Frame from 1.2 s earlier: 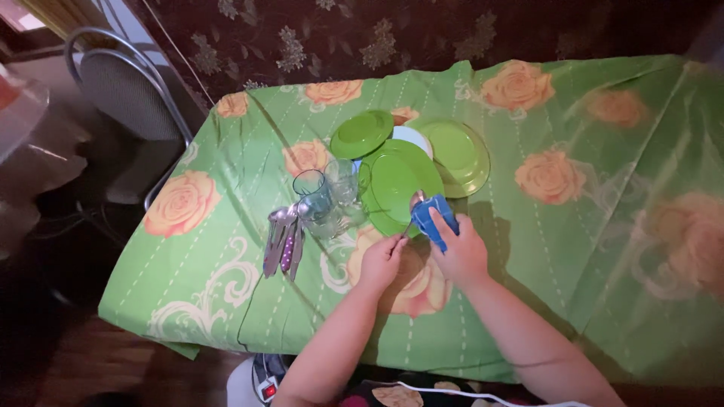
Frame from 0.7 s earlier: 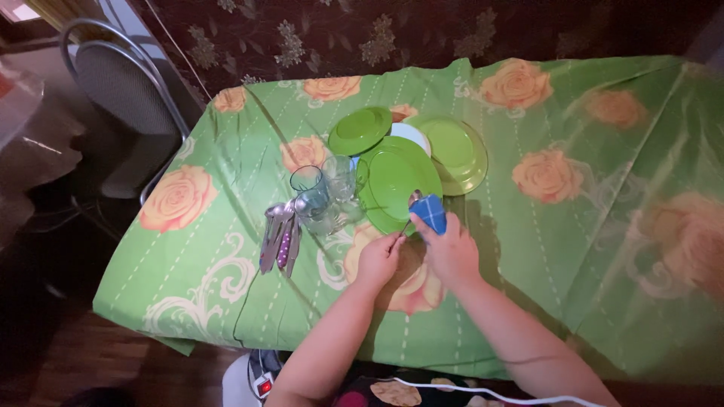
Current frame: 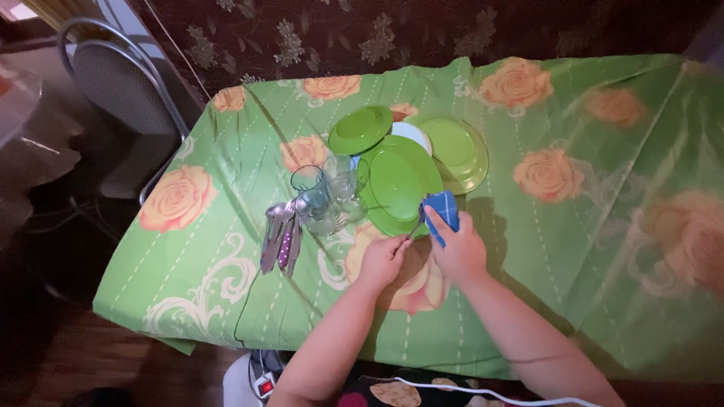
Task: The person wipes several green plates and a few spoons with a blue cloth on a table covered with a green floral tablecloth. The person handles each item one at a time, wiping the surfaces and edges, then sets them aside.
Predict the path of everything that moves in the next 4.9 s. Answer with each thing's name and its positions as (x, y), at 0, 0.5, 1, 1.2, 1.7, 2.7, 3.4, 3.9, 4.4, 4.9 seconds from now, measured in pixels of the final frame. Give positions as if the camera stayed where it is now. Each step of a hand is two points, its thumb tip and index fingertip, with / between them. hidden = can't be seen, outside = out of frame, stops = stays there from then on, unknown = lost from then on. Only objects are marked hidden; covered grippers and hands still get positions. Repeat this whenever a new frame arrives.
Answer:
blue checked cloth: (441, 215) (436, 216) (437, 215) (424, 221) (423, 222) (424, 222) (436, 216) (433, 217) (471, 215) (453, 222)
metal spoon: (414, 230) (412, 232) (414, 231) (406, 234) (405, 235) (406, 237) (413, 233) (411, 235) (429, 234) (424, 238)
left hand: (409, 242)/(410, 238) (408, 243)/(410, 238) (408, 243)/(410, 238) (407, 241)/(408, 237) (408, 242)/(410, 237) (408, 242)/(411, 239) (409, 243)/(411, 238) (410, 243)/(412, 240) (417, 250)/(418, 252) (417, 252)/(411, 260)
right hand: (433, 235)/(425, 209) (430, 241)/(421, 213) (430, 238)/(424, 210) (423, 245)/(412, 221) (424, 248)/(412, 221) (424, 244)/(411, 221) (431, 239)/(425, 210) (428, 238)/(423, 210) (458, 214)/(490, 186) (443, 230)/(465, 193)

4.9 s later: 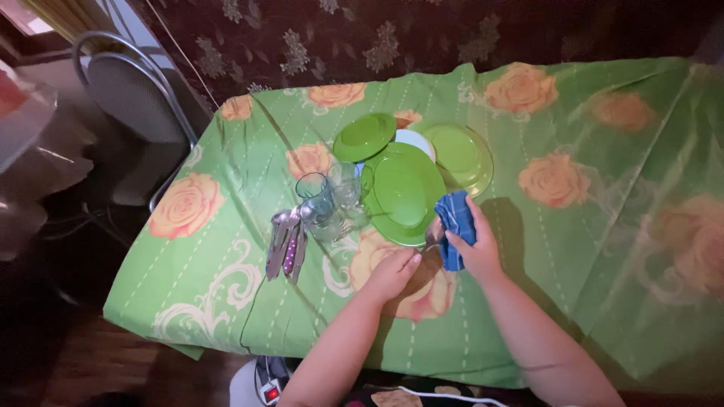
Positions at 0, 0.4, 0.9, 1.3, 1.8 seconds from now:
blue checked cloth: (456, 226) (463, 219) (461, 221) (468, 218) (453, 223)
left hand: (420, 257)/(414, 265) (417, 253)/(417, 260) (420, 252)/(423, 247) (414, 248)/(414, 240) (423, 251)/(427, 249)
right hand: (446, 234)/(467, 197) (452, 224)/(477, 190) (452, 228)/(477, 192) (456, 229)/(484, 196) (448, 244)/(465, 208)

